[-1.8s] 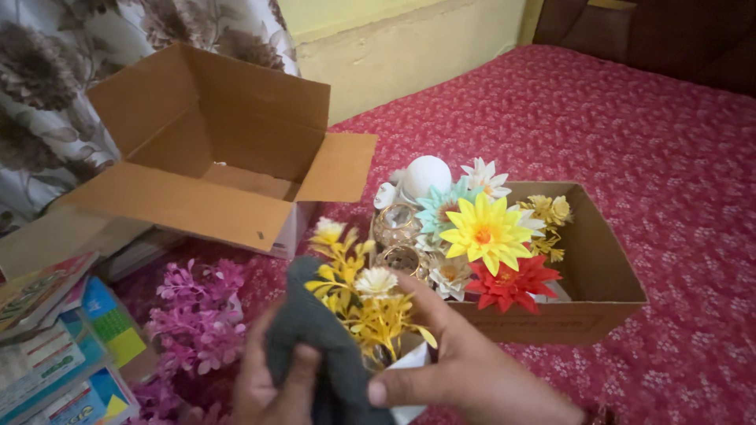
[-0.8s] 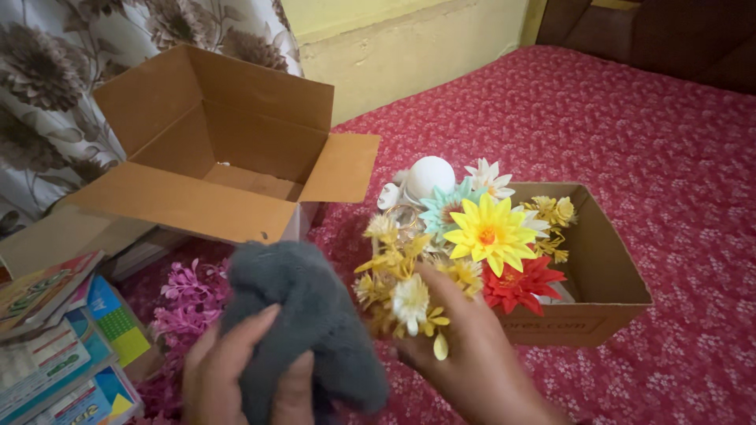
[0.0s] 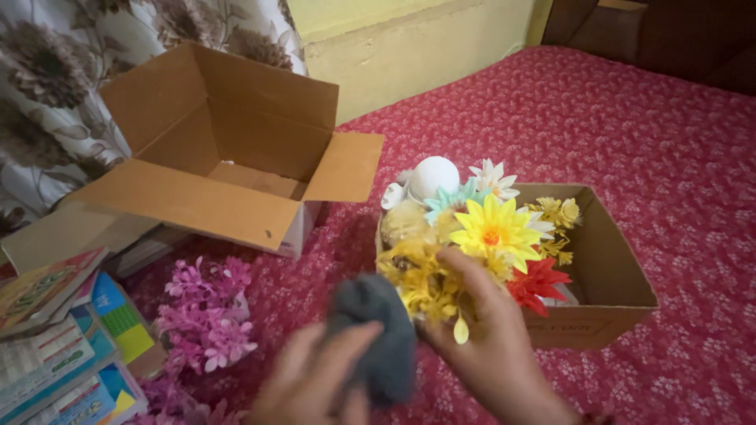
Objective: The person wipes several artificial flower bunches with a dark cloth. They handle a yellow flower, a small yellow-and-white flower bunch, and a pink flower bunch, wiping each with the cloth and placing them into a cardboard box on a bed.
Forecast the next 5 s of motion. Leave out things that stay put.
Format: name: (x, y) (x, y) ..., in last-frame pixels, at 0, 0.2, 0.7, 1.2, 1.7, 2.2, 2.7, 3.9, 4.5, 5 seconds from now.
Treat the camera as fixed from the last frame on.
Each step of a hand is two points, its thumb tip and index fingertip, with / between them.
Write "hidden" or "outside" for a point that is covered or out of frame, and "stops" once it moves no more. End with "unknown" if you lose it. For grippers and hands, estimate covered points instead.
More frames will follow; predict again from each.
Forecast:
dark grey cloth: (372, 340) (255, 322) (296, 331) (328, 345) (375, 333) (369, 344) (382, 362) (334, 346) (401, 372) (426, 372)
small yellow-and-white flower bunch in white pot: (431, 281) (416, 282) (394, 323) (388, 343) (414, 340) (414, 340) (415, 315) (403, 327) (412, 302) (403, 306)
left hand: (350, 381)/(361, 323) (238, 327)/(194, 272) (264, 330)/(237, 293) (318, 351)/(303, 311) (381, 361)/(360, 336) (391, 349)/(363, 321) (397, 365)/(343, 301) (342, 352)/(320, 326) (409, 395)/(368, 356) (411, 398)/(405, 359)
right hand: (422, 318)/(437, 252) (417, 324)/(423, 260) (405, 371)/(384, 311) (419, 373)/(372, 342) (409, 370)/(384, 344) (416, 366)/(395, 339) (408, 356)/(388, 305) (405, 337)/(397, 319) (414, 322)/(417, 291) (421, 340)/(408, 312)

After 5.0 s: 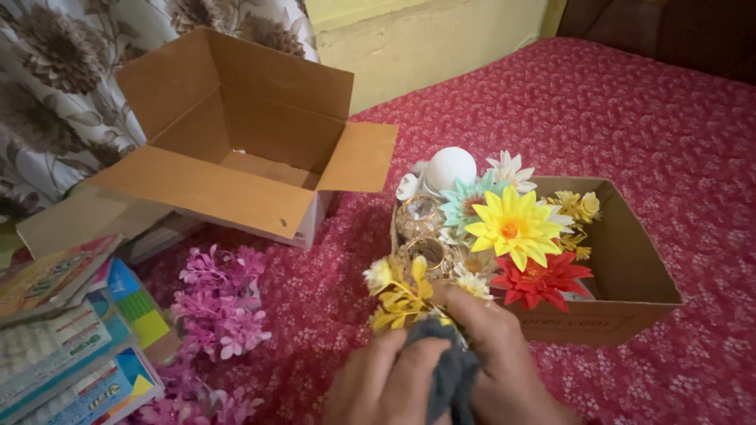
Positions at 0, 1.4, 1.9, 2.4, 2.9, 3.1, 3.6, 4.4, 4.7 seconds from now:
dark grey cloth: (443, 368) (399, 348) (392, 345) (385, 357) (406, 365) (407, 366) (415, 368) (432, 366) (427, 367)
small yellow-and-white flower bunch in white pot: (419, 301) (412, 292) (407, 294) (425, 280) (399, 299) (398, 300) (399, 302) (370, 318) (363, 323)
left hand: (428, 394)/(423, 354) (404, 379)/(401, 322) (436, 384)/(446, 336) (398, 364)/(373, 300) (407, 381)/(393, 334) (417, 380)/(398, 330) (424, 381)/(405, 330) (450, 382)/(424, 339) (424, 372)/(407, 337)
right hand: (437, 336)/(424, 307) (437, 321)/(427, 303) (432, 332)/(421, 325) (447, 303)/(429, 285) (424, 354)/(402, 334) (423, 347)/(407, 332) (430, 347)/(407, 326) (431, 365)/(405, 334) (418, 383)/(399, 348)

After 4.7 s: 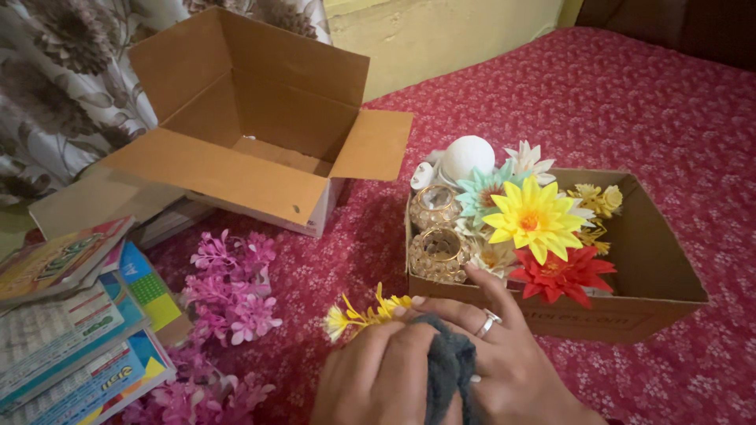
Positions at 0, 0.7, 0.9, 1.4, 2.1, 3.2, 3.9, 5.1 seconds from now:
dark grey cloth: (446, 364) (393, 377) (389, 378) (404, 376) (381, 368) (408, 368) (396, 377) (413, 369)
small yellow-and-white flower bunch in white pot: (378, 316) (423, 305) (431, 314) (416, 319) (437, 328) (434, 322) (434, 334) (423, 316)
left hand: (442, 368)/(425, 332) (400, 366)/(398, 310) (409, 354)/(399, 311) (413, 383)/(404, 329) (402, 360)/(382, 313) (424, 351)/(393, 306) (391, 342)/(377, 304) (450, 385)/(447, 371)
right hand: (435, 379)/(416, 343) (434, 350)/(420, 322) (451, 369)/(454, 263) (444, 342)/(426, 305) (456, 308)/(442, 303) (443, 330)/(431, 320) (446, 330)/(444, 316) (461, 327)/(448, 320)

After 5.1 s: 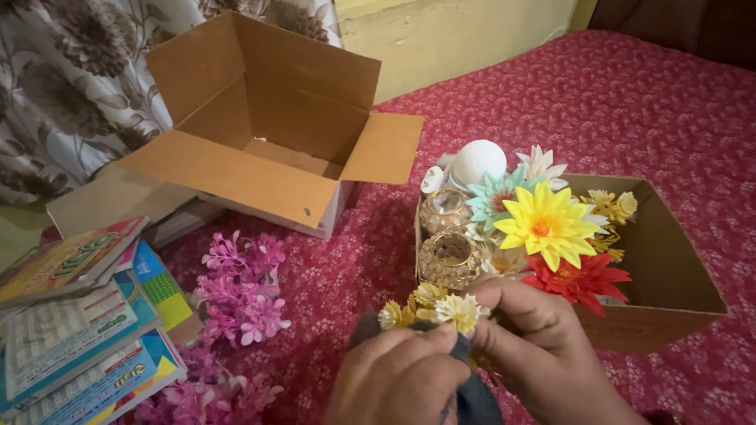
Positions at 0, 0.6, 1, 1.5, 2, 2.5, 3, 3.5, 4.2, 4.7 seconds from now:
dark grey cloth: (425, 368) (396, 375) (431, 363) (412, 362) (436, 358) (442, 376) (330, 367) (408, 389) (422, 388) (404, 380)
small yellow-and-white flower bunch in white pot: (435, 316) (445, 332) (430, 309) (434, 314) (432, 306) (450, 312) (471, 312) (469, 339) (430, 300) (437, 296)
left hand: (462, 385)/(460, 372) (390, 333)/(369, 320) (453, 360)/(449, 346) (472, 376)/(467, 371) (455, 376)/(452, 363) (470, 376)/(446, 368) (288, 301)/(258, 287) (436, 368)/(427, 332) (426, 348)/(416, 320) (393, 332)/(365, 297)
right hand: (473, 328)/(460, 321) (475, 323)/(467, 314) (467, 335)/(463, 318) (478, 323)/(472, 309) (470, 328)/(463, 315) (494, 301)/(485, 284) (527, 265)/(504, 231) (492, 286)/(483, 251) (448, 356)/(418, 303) (453, 327)/(445, 297)

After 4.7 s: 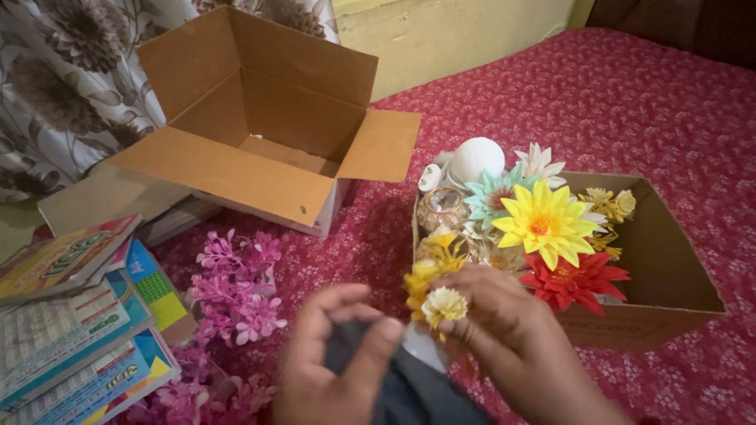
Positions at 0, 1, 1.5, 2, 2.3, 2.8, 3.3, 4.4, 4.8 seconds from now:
dark grey cloth: (402, 380) (403, 360) (413, 361) (400, 365) (389, 349) (401, 368) (404, 361) (377, 377) (390, 379)
small yellow-and-white flower bunch in white pot: (435, 295) (438, 281) (444, 276) (437, 291) (429, 286) (421, 294) (425, 287) (416, 314) (420, 316)
left hand: (390, 332)/(361, 296) (392, 323)/(387, 303) (427, 340)/(400, 310) (390, 337)/(371, 307) (401, 339)/(381, 290) (398, 330)/(380, 308) (412, 352)/(391, 307) (339, 315)/(339, 302) (381, 350)/(387, 333)
right hand: (451, 327)/(442, 295) (446, 334)/(443, 318) (447, 334)/(448, 324) (442, 335)/(446, 325) (436, 351)/(433, 335) (428, 363)/(425, 346) (438, 365)/(411, 340) (455, 351)/(422, 327) (446, 353)/(421, 339)

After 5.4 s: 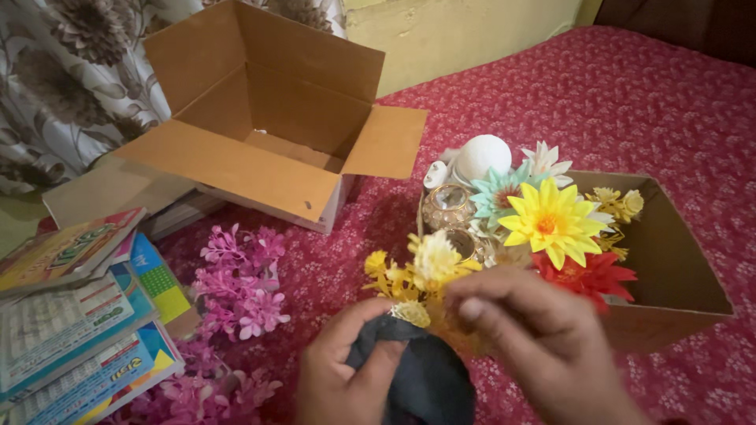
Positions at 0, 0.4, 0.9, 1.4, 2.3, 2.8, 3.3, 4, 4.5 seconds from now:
dark grey cloth: (413, 372) (425, 379) (416, 374) (442, 373) (400, 359) (401, 350) (348, 381) stops
small yellow-and-white flower bunch in white pot: (423, 283) (417, 283) (435, 287) (451, 271) (440, 281) (451, 275) (443, 292) (445, 294) (432, 297)
left hand: (397, 338)/(392, 305) (418, 350)/(419, 320) (415, 336)/(401, 318) (436, 338)/(424, 303) (373, 317)/(360, 303) (415, 353)/(432, 315) (409, 370)/(415, 310) (432, 328)/(429, 327) (316, 304)/(312, 303)
right hand: (475, 306)/(454, 287) (460, 353)/(424, 308) (458, 354)/(440, 333) (460, 327)/(447, 301) (452, 330)/(452, 324) (460, 336)/(449, 318) (448, 357)/(432, 343) (446, 366)/(437, 346) (454, 341)/(437, 322)

